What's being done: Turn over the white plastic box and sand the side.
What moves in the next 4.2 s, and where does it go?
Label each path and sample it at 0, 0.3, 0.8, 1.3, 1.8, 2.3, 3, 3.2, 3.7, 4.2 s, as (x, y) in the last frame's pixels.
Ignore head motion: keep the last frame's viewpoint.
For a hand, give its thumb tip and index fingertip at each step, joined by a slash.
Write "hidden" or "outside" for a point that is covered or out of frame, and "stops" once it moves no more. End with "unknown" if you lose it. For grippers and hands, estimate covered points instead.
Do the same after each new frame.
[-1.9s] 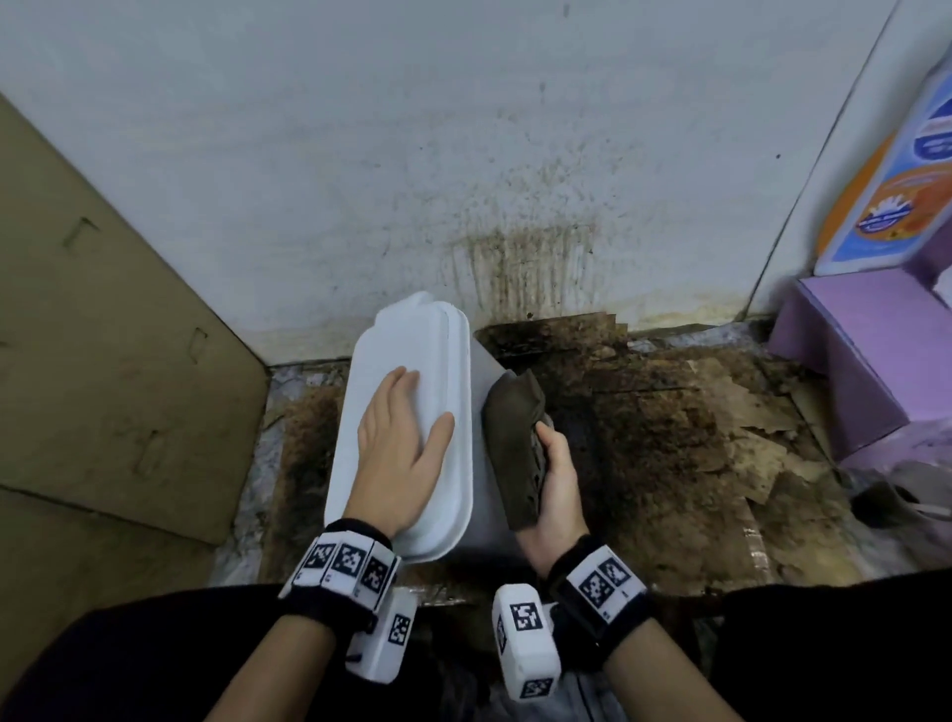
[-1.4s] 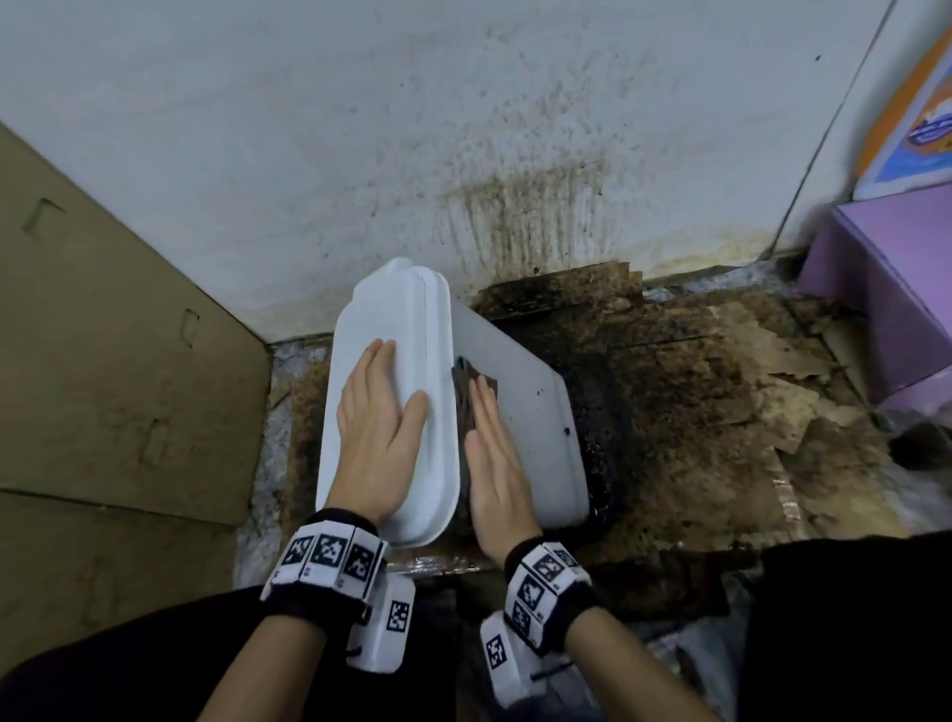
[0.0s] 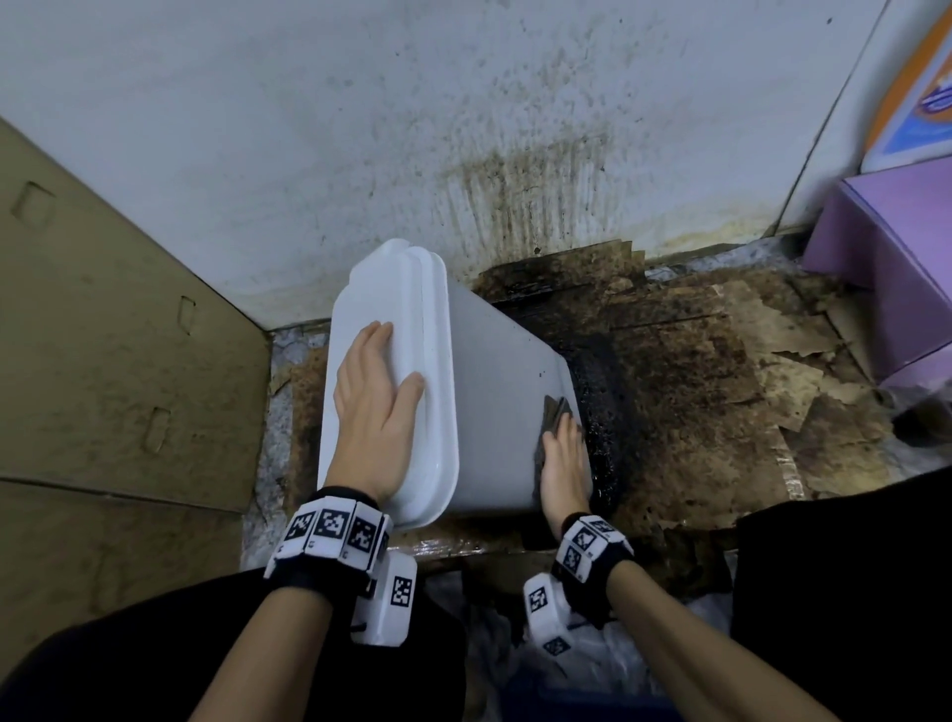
white plastic lidded box: (449, 390) (446, 393) (444, 391) (437, 391) (429, 392) (435, 383) stops
folded dark sandpaper: (552, 435) (483, 418) (555, 438) (483, 421) (463, 353) (539, 370) (455, 342) (504, 350) (511, 361) (498, 361)
right hand: (550, 438)/(565, 412) (486, 425)/(490, 380) (553, 440)/(560, 411) (488, 433)/(489, 387) (460, 344)/(469, 303) (537, 354)/(549, 339) (449, 334)/(454, 290) (503, 339)/(510, 309) (513, 342)/(521, 317) (495, 354)/(504, 314)

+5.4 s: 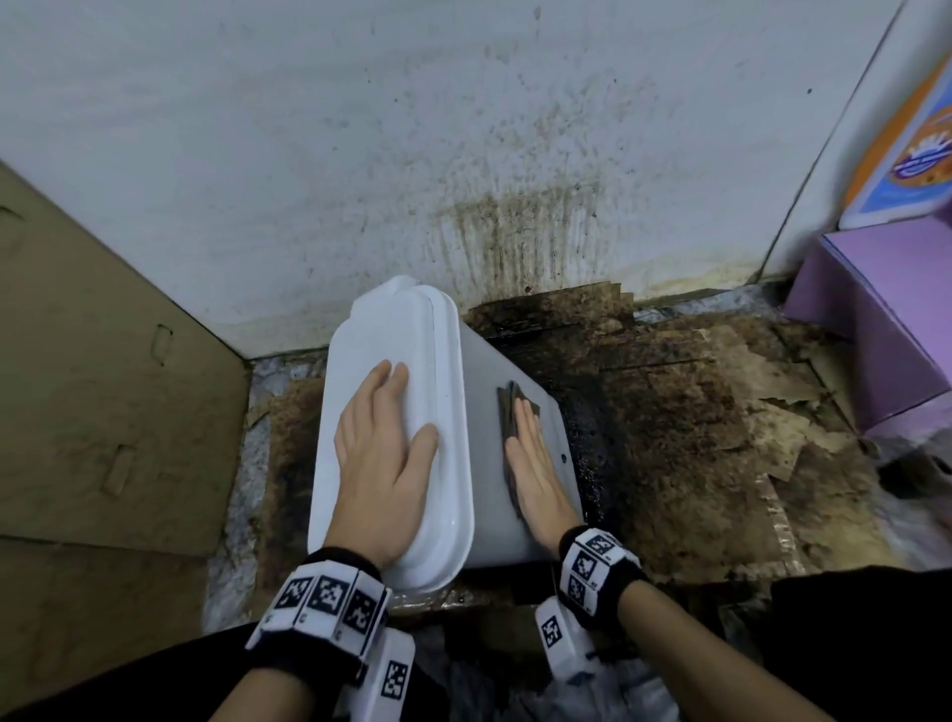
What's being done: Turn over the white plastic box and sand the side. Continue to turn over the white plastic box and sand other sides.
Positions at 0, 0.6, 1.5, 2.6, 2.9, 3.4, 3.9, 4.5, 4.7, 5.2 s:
white plastic lidded box: (436, 439) (435, 439) (430, 442) (428, 442) (430, 442) (424, 443) (428, 444) (437, 459) (446, 457) (496, 456)
folded dark sandpaper: (512, 441) (480, 430) (477, 454) (480, 465) (489, 464) (540, 472) (480, 424) (463, 475) (481, 446) (581, 410)
left hand: (427, 425)/(404, 368) (423, 425)/(401, 368) (411, 427)/(391, 371) (403, 428)/(385, 373) (411, 429)/(391, 372) (411, 428)/(388, 370) (414, 422)/(409, 363) (414, 423)/(408, 365) (439, 412)/(428, 356) (408, 414)/(383, 369)
right hand: (510, 439)/(519, 399) (481, 421)/(488, 380) (481, 459)/(482, 413) (485, 486)/(484, 431) (498, 495)/(502, 443) (530, 487)/(546, 456) (481, 412)/(469, 371) (458, 509)/(475, 443) (482, 458)/(491, 398) (584, 421)/(593, 368)

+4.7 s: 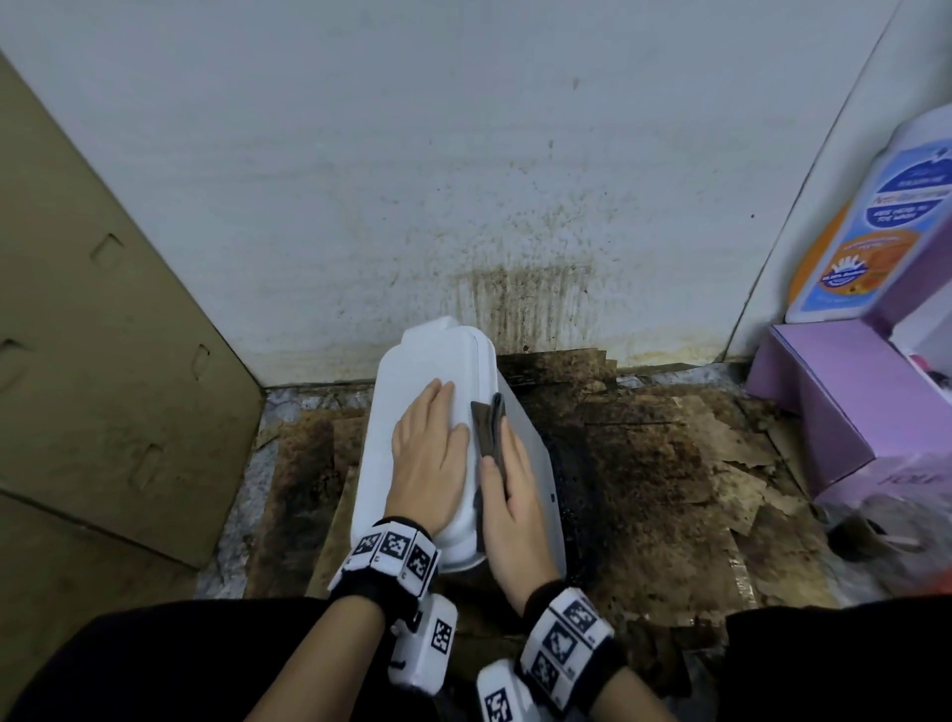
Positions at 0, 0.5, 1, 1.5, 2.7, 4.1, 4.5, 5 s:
white plastic lidded box: (455, 459) (497, 460) (523, 459) (540, 456) stops
folded dark sandpaper: (486, 448) (566, 428) (594, 441) (602, 467) (665, 395) (713, 400) (577, 431) (558, 420)
left hand: (454, 421)/(448, 377) (431, 419)/(413, 383) (496, 442)/(468, 463) (498, 429)/(485, 433) (456, 438)/(428, 425) (445, 411)/(413, 392) (418, 416)/(407, 403) (418, 419)/(409, 404)
right hand: (486, 456)/(496, 412) (567, 435)/(576, 398) (551, 449)/(609, 401) (550, 463)/(635, 433) (635, 377)/(679, 366) (713, 398)/(717, 377) (534, 422)/(559, 392) (527, 432)/(536, 392)

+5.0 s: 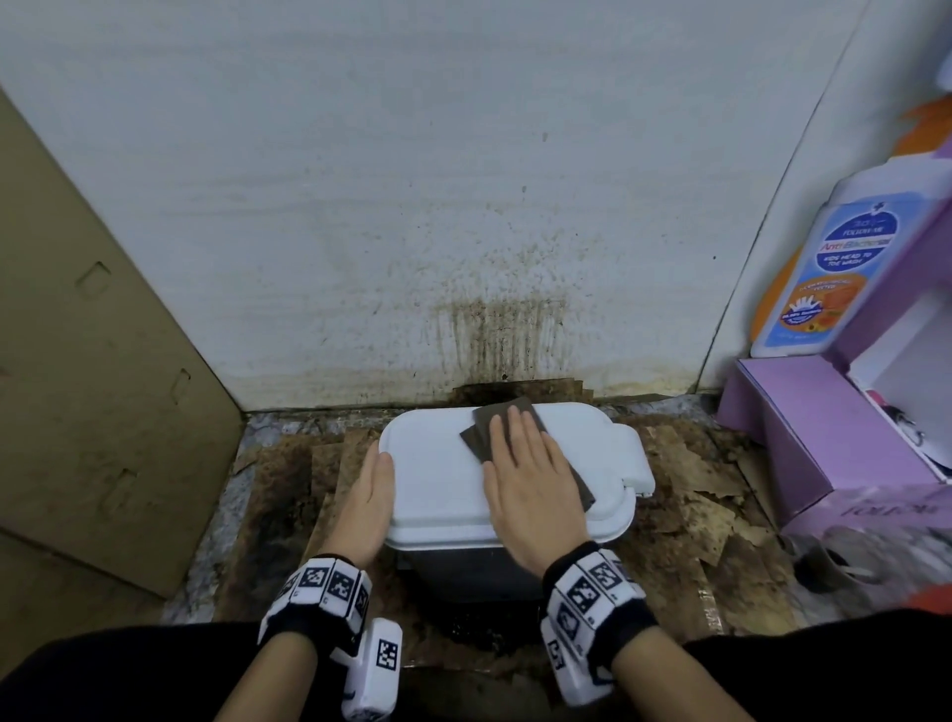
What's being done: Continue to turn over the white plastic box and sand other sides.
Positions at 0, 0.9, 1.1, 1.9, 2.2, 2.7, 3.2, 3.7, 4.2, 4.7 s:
white plastic lidded box: (504, 491) (468, 484) (446, 484) (409, 479) (398, 477) stops
folded dark sandpaper: (521, 451) (599, 414) (560, 434) (501, 449) (432, 448) (422, 438) (465, 451) (441, 454) (514, 483) (410, 445)
left hand: (386, 449)/(381, 433) (513, 411)/(502, 374) (521, 407)/(492, 377) (434, 404)/(389, 366) (409, 406)/(369, 367) (396, 402)/(359, 365) (397, 404)/(364, 365) (382, 404)/(350, 365) stops
right hand: (490, 463)/(502, 423) (597, 408)/(578, 404) (563, 403)/(542, 396) (509, 419)/(504, 401) (444, 424)/(445, 395) (431, 442)/(434, 402) (475, 452)/(478, 422) (455, 458)/(455, 420) (516, 481)/(522, 456) (421, 439)/(423, 400)

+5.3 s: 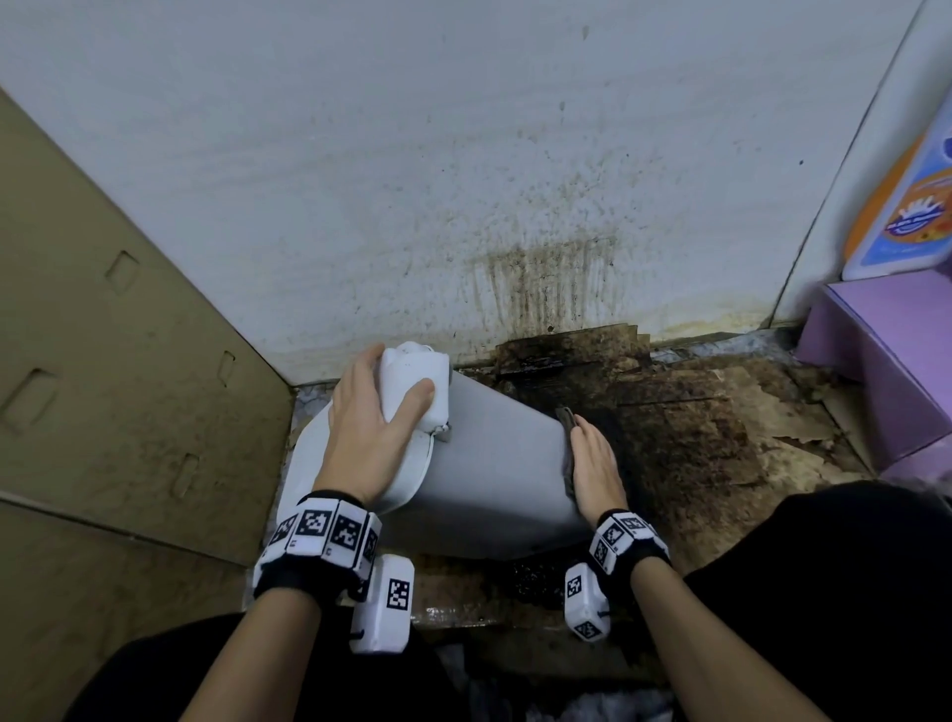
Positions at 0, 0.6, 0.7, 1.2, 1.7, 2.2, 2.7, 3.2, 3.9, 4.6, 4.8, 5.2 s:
folded dark sandpaper: (568, 448) (586, 465) (579, 456) (557, 447) (458, 420) (586, 462) (496, 428) (518, 433) (471, 428) (563, 453) (556, 449) (468, 418)
right hand: (579, 430)/(573, 415) (590, 476)/(597, 449) (588, 456)/(591, 435) (575, 429)/(576, 409) (479, 396)/(471, 359) (599, 443)/(596, 430) (521, 405)/(516, 374) (532, 421)/(526, 391) (495, 401)/(491, 368) (575, 441)/(580, 421) (570, 437)/(574, 414) (463, 416)/(481, 373)

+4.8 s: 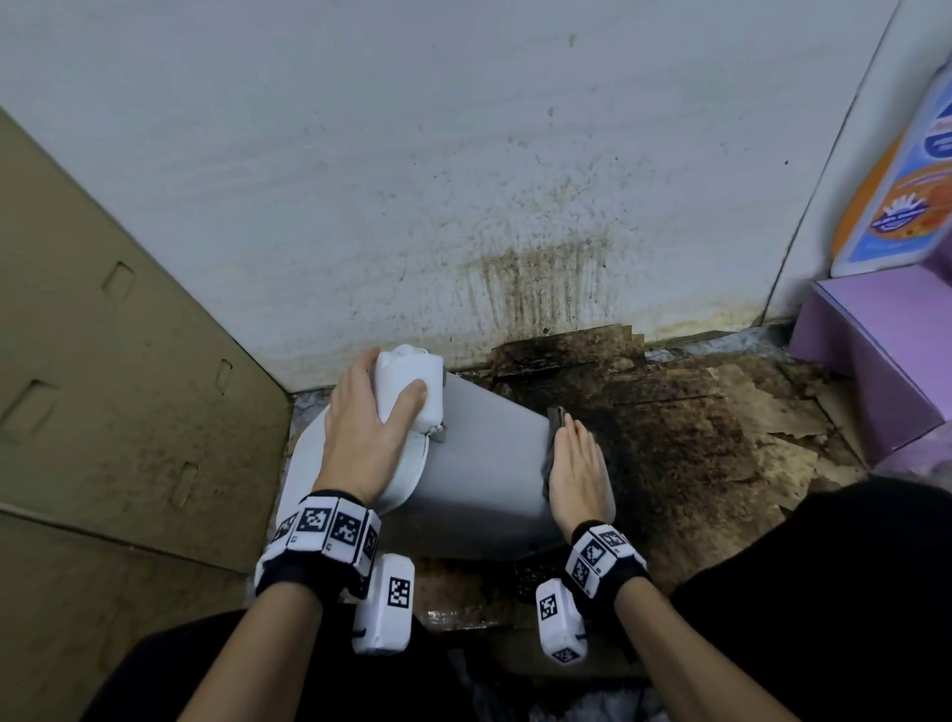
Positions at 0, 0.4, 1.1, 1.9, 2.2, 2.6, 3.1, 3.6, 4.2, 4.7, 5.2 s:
white plastic lidded box: (442, 462) (444, 462) (440, 460) (485, 461) (527, 465) (557, 469) (542, 475) (537, 471) (543, 466) (569, 465) (564, 467)
folded dark sandpaper: (553, 450) (465, 420) (521, 410) (585, 374) (664, 381) (710, 404) (697, 484) (714, 414) (683, 430) (700, 486) (667, 436)
left hand: (413, 384)/(379, 345) (421, 387)/(383, 344) (454, 380)/(413, 343) (388, 405)/(366, 393) (418, 444)/(377, 467) (454, 443)/(434, 476) (431, 394)/(421, 398) (419, 431)/(391, 466) (504, 443)/(494, 446) (504, 417)/(493, 444) (554, 463)/(513, 481)
right hand: (566, 436)/(570, 414) (460, 417)/(477, 375) (527, 379)/(515, 365) (582, 365)/(587, 325) (655, 373)/(664, 339) (698, 387)/(715, 359) (708, 473)/(722, 443) (720, 401)/(711, 384) (663, 420)/(671, 397) (681, 465)/(695, 454) (632, 438)/(641, 408)

